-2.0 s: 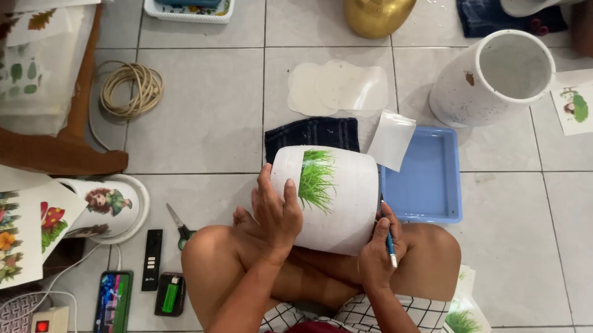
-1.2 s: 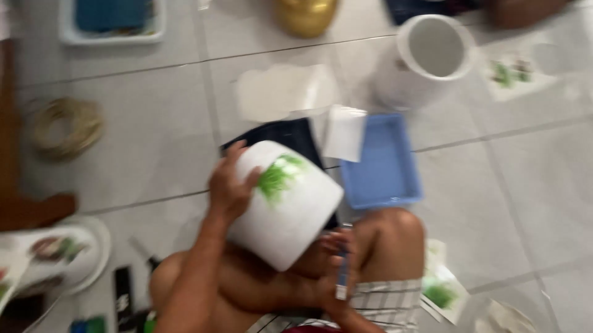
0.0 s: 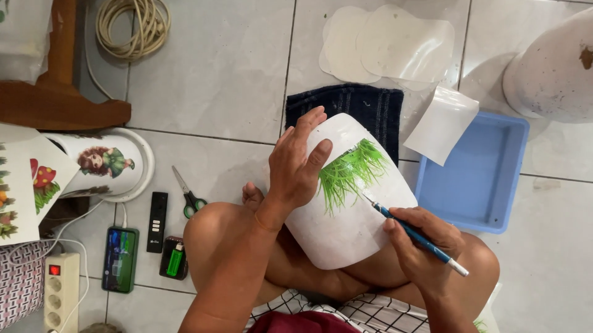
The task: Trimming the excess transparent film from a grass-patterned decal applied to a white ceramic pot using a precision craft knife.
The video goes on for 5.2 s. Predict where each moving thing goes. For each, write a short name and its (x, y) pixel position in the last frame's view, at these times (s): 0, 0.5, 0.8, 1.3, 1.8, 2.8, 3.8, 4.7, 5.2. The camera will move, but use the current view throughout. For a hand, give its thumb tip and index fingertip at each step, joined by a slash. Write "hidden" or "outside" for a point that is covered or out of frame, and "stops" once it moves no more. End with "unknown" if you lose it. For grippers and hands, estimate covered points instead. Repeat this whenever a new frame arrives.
blue craft knife: (416, 236) (430, 238) (431, 234) (429, 231) (429, 231) (430, 226) stops
left hand: (328, 142)/(321, 110) (310, 159)/(303, 120) (308, 187)/(290, 139) (311, 191)/(293, 143) (315, 187)/(292, 142) (243, 186)/(256, 144) (332, 231)/(316, 182) (332, 227)/(316, 182) (325, 228)/(315, 184)
right hand: (386, 225)/(393, 211) (400, 227)/(406, 214) (403, 222)/(407, 211) (402, 219)/(408, 208) (408, 216)/(407, 207) (409, 212)/(410, 202) stops

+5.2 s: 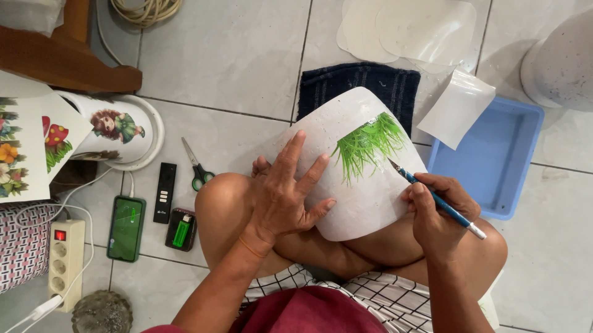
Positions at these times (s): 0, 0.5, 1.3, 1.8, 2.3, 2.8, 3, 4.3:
blue craft knife: (437, 200) (437, 200) (436, 199) (436, 197) (436, 197) (437, 198) (437, 198) (425, 209)
left hand: (336, 198)/(329, 154) (335, 199)/(330, 153) (332, 195)/(326, 160) (333, 199)/(328, 158) (332, 195)/(329, 150) (332, 196)/(329, 153) (334, 195)/(330, 155) (372, 200)/(365, 161)
right hand: (421, 184)/(419, 177) (420, 184)/(420, 178) (419, 184)/(419, 178) (419, 183)/(419, 177) (419, 183)/(419, 176) (422, 183)/(420, 177) (421, 183)/(419, 179) (400, 198)/(409, 190)

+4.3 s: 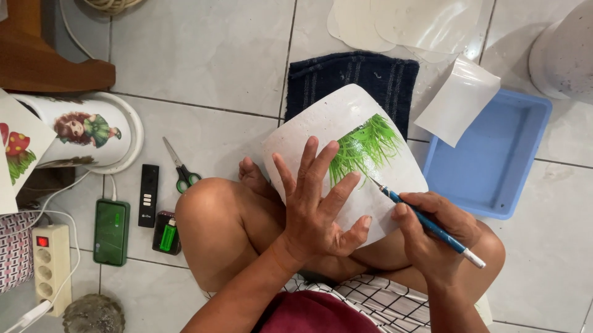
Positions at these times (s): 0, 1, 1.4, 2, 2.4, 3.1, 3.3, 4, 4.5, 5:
blue craft knife: (426, 222) (424, 222) (422, 226) (413, 236) (407, 247) (438, 218) (420, 232) (408, 230) (405, 231) (403, 236)
right hand: (399, 209)/(409, 201) (399, 208)/(403, 198) (402, 208)/(408, 201) (394, 217)/(398, 211) (392, 226)/(397, 221) (408, 202)/(416, 196) (398, 210)/(404, 206) (392, 208)/(395, 206) (391, 209)/(394, 208) (391, 212)/(394, 211)

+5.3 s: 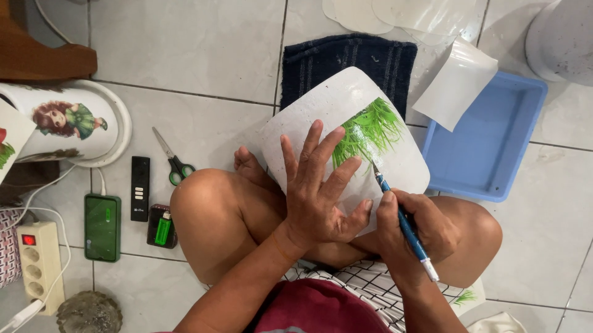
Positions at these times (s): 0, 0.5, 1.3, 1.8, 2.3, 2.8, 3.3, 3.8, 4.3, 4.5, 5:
blue craft knife: (404, 222) (425, 216) (427, 217) (454, 227) (438, 196) (436, 194) (438, 196) (442, 199) (452, 206) (459, 211) (444, 204)
right hand: (393, 195)/(396, 198) (402, 194)/(411, 189) (402, 199)/(415, 192) (422, 207)/(433, 196) (410, 183)/(416, 176) (407, 182)/(413, 174) (407, 184)/(412, 174) (413, 187)/(418, 182) (420, 193)/(427, 188) (427, 198)/(436, 193) (410, 193)/(418, 182)

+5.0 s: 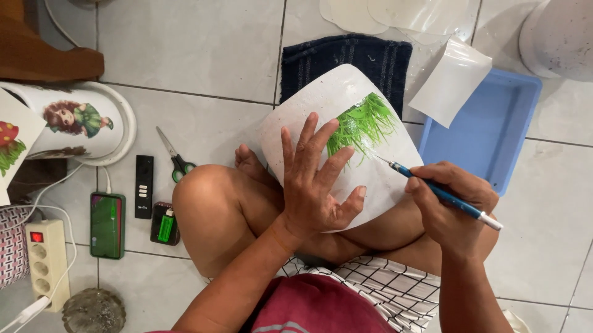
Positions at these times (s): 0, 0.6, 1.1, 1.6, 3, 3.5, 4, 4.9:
blue craft knife: (439, 192) (439, 196) (445, 207) (454, 230) (471, 235) (456, 226) (453, 224) (450, 219)
left hand: (361, 187)/(355, 149) (360, 188)/(354, 150) (360, 186)/(353, 149) (377, 192)/(370, 171) (303, 223)/(308, 217) (285, 196)/(287, 197) (286, 156)/(291, 149) (357, 24)/(367, 19)
right hand: (406, 183)/(414, 173) (412, 187)/(414, 177) (411, 197)/(418, 188) (425, 217)/(427, 210) (460, 219)/(458, 215) (441, 216)/(438, 209) (438, 215)/(436, 208) (435, 212)/(433, 203)

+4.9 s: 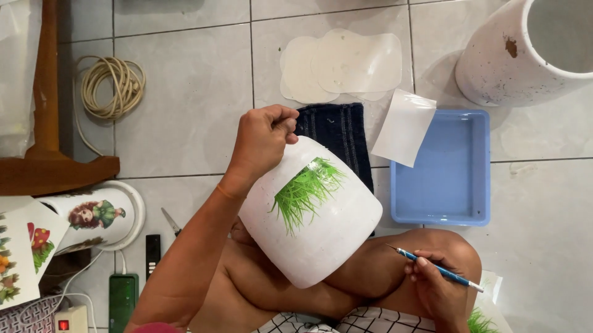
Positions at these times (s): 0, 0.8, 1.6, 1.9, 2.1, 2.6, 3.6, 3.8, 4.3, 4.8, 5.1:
white ceramic pot with grass decal: (309, 211) (309, 211) (309, 211) (309, 211) (309, 211) (309, 211) (318, 228) stops
blue craft knife: (437, 268) (436, 267) (435, 271) (435, 273) (437, 273) (440, 273) (391, 255) (381, 252) (362, 242) (362, 252) (362, 251)
left hand: (291, 123)/(299, 118) (311, 100)/(314, 101) (326, 64)/(332, 68) (326, 57)/(340, 52) (331, 66)/(338, 50) (323, 70)/(323, 76) (312, 205)/(305, 126) (312, 209)/(308, 124) (318, 205)/(312, 126) (319, 194)/(312, 128) (320, 192)/(312, 129)
right hand: (421, 263)/(417, 253) (421, 261)/(416, 251) (420, 265)/(416, 257) (421, 267)/(416, 258) (425, 265)/(418, 260) (428, 264)/(421, 257) (370, 239)/(369, 238) (359, 244)/(358, 234) (351, 230)/(349, 238) (350, 247)/(356, 240) (350, 245)/(356, 237)

